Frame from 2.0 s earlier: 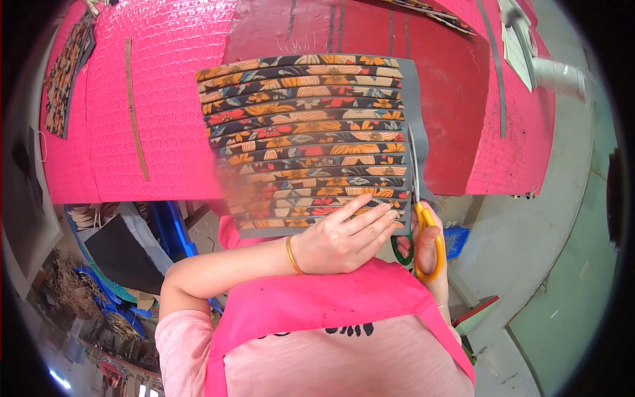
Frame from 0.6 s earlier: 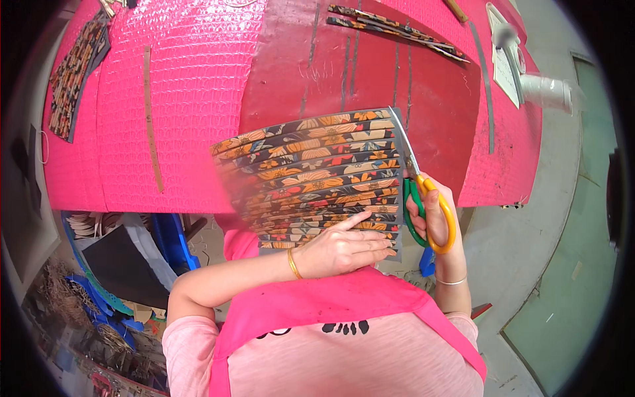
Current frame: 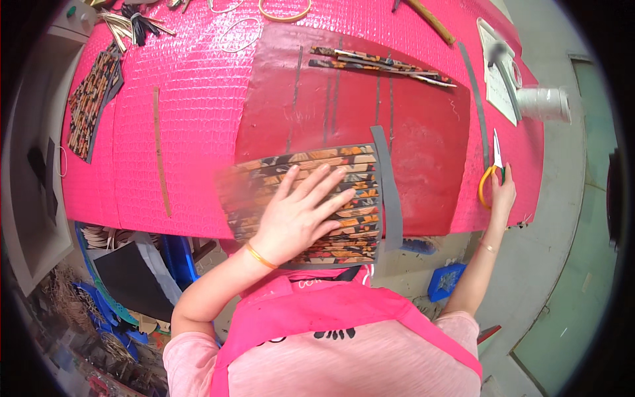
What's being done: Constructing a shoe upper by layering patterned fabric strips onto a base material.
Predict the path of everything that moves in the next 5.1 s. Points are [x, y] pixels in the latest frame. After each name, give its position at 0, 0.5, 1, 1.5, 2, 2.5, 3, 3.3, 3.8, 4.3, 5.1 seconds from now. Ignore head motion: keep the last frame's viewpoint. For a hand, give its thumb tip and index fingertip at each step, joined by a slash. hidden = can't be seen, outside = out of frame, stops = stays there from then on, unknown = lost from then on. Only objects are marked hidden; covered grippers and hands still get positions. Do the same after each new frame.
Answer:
floral strip-covered fabric panel: [303, 206] [307, 193] [340, 161] [340, 161] [340, 161] [344, 126] [339, 122] [343, 124] [338, 138] [339, 138] hidden
gray fabric offcut: [390, 189] [442, 204] hidden hidden hidden hidden hidden hidden hidden hidden hidden
brown measuring strip: [160, 154] [160, 154] [160, 154] [178, 135] [256, 124] [368, 107] [343, 193] [340, 194] [334, 193] [331, 191] hidden
white marking pen: hidden hidden hidden hidden [317, 129] [422, 144] [362, 184] [360, 189] [446, 204] [415, 201] [412, 206]
left hand: [334, 225]/[351, 191] [335, 207]/[357, 176] [295, 160]/[317, 138] [164, 169]/[156, 167] [247, 158]/[245, 157] [336, 203]/[348, 178] [330, 227]/[335, 195] [329, 227]/[333, 196] [337, 224]/[357, 195] [343, 226]/[365, 195] unknown
right hand: [492, 171]/[506, 160] [449, 235]/[452, 210] [388, 43]/[389, 39] [393, 24]/[395, 24] [297, 140]/[285, 130] [391, 151]/[385, 143] [349, 191]/[354, 191] [349, 199]/[353, 194] [475, 211]/[439, 205] [390, 195]/[388, 199] [381, 199]/[385, 199]

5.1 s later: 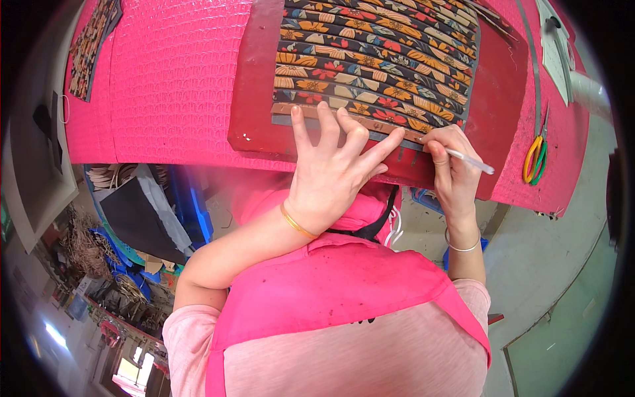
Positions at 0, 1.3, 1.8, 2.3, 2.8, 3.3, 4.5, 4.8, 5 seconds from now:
floral strip-covered fabric panel: hidden [392, 47] [368, 103] [373, 108] [374, 107] [366, 108] [371, 104] [378, 106] [378, 106]
brown measuring strip: hidden [413, 105] [392, 48] [385, 49] [385, 51] [372, 48] [373, 45] [387, 43] [377, 33]
white marking pen: [460, 156] [479, 144] [501, 82] [479, 69] [564, 95] [487, 81] [479, 79] [557, 102] [559, 105]
right hand: [425, 140]/[428, 141] [464, 145]/[469, 141] [475, 90]/[472, 86] [458, 78]/[454, 77] [540, 68]/[523, 64] [451, 65]/[451, 71] [446, 63]/[448, 67] [545, 82]/[530, 80] [556, 102]/[555, 100]

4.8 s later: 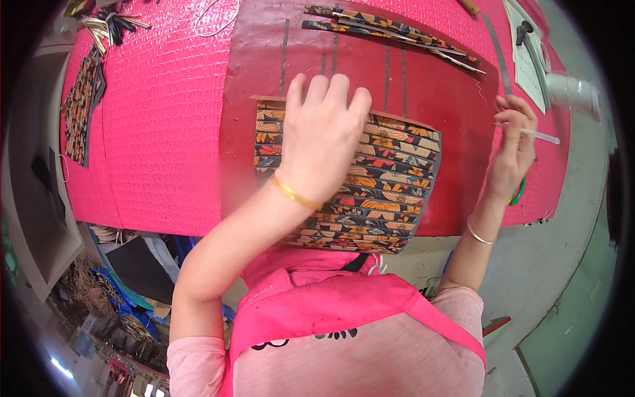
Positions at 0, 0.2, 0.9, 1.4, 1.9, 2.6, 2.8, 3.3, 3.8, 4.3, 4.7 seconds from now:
floral strip-covered fabric panel: [345, 177] [345, 177] [342, 161] [341, 156] [343, 154] [342, 156] [345, 156] [348, 156] [343, 158] stops
brown measuring strip: [352, 109] [341, 103] [164, 99] stops
white marking pen: [528, 132] [535, 118] [516, 111] [482, 203] [399, 238] [392, 245] [391, 249] [382, 262] [379, 256] [412, 173] [434, 80]
steel ruler: [504, 74] [504, 74] [506, 87] [470, 154] [376, 166] [375, 162] [374, 162] [372, 171] [369, 172] [373, 166] [377, 167]
left hand: [362, 116]/[362, 95] [346, 91]/[339, 82] [355, 168]/[366, 115] [352, 157]/[363, 105] [369, 149]/[379, 99] [371, 146]/[381, 99] [370, 147]/[381, 100] [374, 172]/[384, 95] [366, 178]/[370, 95] [363, 181]/[383, 91] [369, 187]/[384, 97]
right hand: [515, 113]/[499, 114] [531, 117]/[530, 113] [508, 120]/[512, 123] [462, 200]/[471, 194] [383, 233]/[389, 237] [373, 246]/[380, 252] [372, 245]/[380, 252] [369, 261]/[373, 258] [368, 257]/[371, 255] [486, 244]/[467, 238] [410, 66]/[399, 67]

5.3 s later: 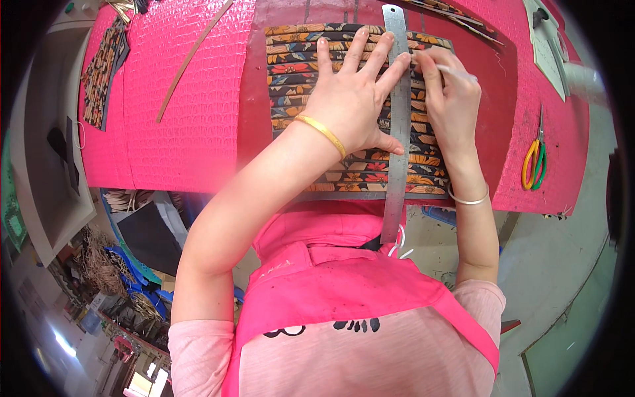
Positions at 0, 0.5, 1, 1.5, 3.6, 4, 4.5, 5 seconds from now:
white marking pen: [444, 68] [475, 205] [454, 44] [438, 230] [430, 224] [457, 40] [438, 191] [424, 213]
right hand: [418, 57]/[418, 58] [442, 179]/[433, 184] [426, 29]/[418, 29] [425, 206]/[418, 209] [418, 200]/[414, 199] [433, 28]/[421, 27] [420, 168]/[417, 166] [404, 219]/[407, 211]

